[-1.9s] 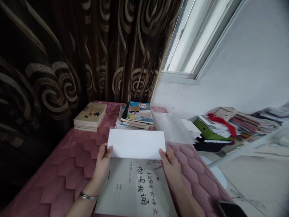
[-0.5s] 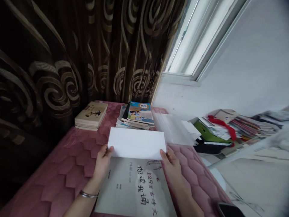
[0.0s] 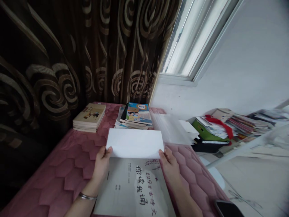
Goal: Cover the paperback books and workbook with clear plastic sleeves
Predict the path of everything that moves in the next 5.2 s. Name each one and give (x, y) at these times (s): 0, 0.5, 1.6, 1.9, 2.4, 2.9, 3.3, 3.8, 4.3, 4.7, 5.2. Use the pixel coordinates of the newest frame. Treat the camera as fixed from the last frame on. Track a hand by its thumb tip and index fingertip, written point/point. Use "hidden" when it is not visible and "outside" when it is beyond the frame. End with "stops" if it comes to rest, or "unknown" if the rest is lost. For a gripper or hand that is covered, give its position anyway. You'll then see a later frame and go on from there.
green and cream paperback book: (135, 172) (135, 173) (134, 176) (134, 174) (133, 174) (131, 187) (133, 184) (132, 182) (133, 182) (133, 181) (132, 179)
clear plastic book sleeve: (135, 142) (135, 143) (133, 147) (133, 146) (132, 147) (131, 153) (132, 151) (133, 151) stops
left hand: (112, 147)/(111, 152) (113, 146)/(112, 150) (111, 148)/(108, 144) (129, 168)/(128, 159) (145, 209)/(146, 192) outside/(146, 205) (129, 171)/(131, 155) (131, 164)/(129, 151) (130, 163)/(128, 151) (122, 159)/(120, 148) (134, 151)/(131, 139)
right hand: (160, 150)/(159, 155) (158, 150)/(158, 156) (156, 153)/(156, 148) (156, 151)/(153, 148) (156, 148)/(153, 145) (156, 152)/(153, 149) (156, 152)/(154, 149) (154, 152)/(153, 147) (137, 166)/(136, 154) unknown

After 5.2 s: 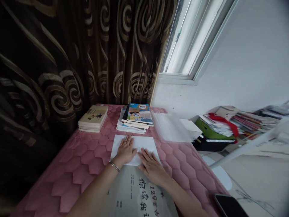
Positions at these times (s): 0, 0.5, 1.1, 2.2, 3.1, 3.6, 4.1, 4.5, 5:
left hand: (136, 149)/(133, 138) (135, 150)/(135, 139) (124, 144)/(119, 136) (130, 146)/(128, 137) (117, 152)/(117, 144) (122, 157)/(121, 149) stops
right hand: (139, 164)/(138, 153) (127, 141)/(130, 136) (143, 144)/(150, 137) (129, 143)/(132, 136) (144, 144)/(150, 138) (116, 141)/(123, 140) (113, 141)/(119, 142) (114, 137)/(120, 137) (115, 139)/(121, 139)

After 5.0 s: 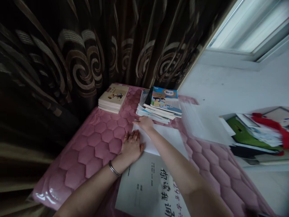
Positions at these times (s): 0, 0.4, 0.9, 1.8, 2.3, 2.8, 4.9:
green and cream paperback book: (153, 165) (153, 165) (152, 163) (150, 161) (150, 161) (151, 161) (153, 153)
clear plastic book sleeve: (158, 139) (159, 138) (155, 136) (152, 135) (153, 135) (153, 134) (155, 124)
left hand: (143, 143)/(140, 134) (144, 143)/(140, 134) (141, 143)/(140, 133) (182, 152)/(177, 138) unknown
right hand: (133, 122)/(139, 123) (132, 128)/(138, 128) (149, 132)/(154, 135) (178, 136)/(181, 139) unknown

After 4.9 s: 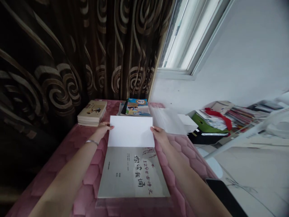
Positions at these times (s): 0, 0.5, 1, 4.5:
green and cream paperback book: (132, 157) (130, 158) (134, 158) (142, 160)
clear plastic book sleeve: (131, 131) (129, 131) (114, 144) (142, 158)
left hand: (116, 128)/(112, 125) (115, 127)/(111, 125) (103, 157)/(100, 148) (150, 147)/(144, 137)
right hand: (151, 128)/(149, 129) (158, 178)/(158, 177) (161, 141)/(162, 140) unknown

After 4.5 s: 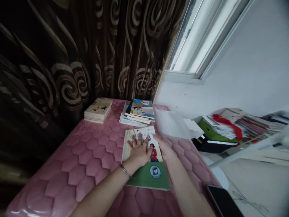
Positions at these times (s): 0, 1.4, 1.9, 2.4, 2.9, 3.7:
green and cream paperback book: (144, 159) (135, 156) stops
clear plastic book sleeve: (144, 157) (135, 155) stops
left hand: (152, 146)/(148, 136) (139, 152)/(140, 145) (129, 148)/(125, 138) (157, 191)/(158, 168) (156, 192)/(157, 169) (155, 190)/(156, 165)

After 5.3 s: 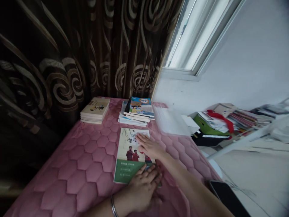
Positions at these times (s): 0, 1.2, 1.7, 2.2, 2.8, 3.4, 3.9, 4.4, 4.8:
green and cream paperback book: (135, 156) (135, 156) (137, 156) (139, 156) (136, 147) (137, 155) stops
clear plastic book sleeve: (135, 154) (135, 154) (137, 154) (139, 154) (140, 149) (138, 155) (138, 154) (139, 153) (142, 148)
left hand: (163, 204)/(164, 174) (143, 160)/(139, 145) (143, 160)/(139, 144) (136, 147)/(136, 143) (121, 131)/(122, 134) (120, 144)/(121, 136) (118, 143)/(119, 138) (122, 148)/(119, 138) (128, 159)/(131, 157)

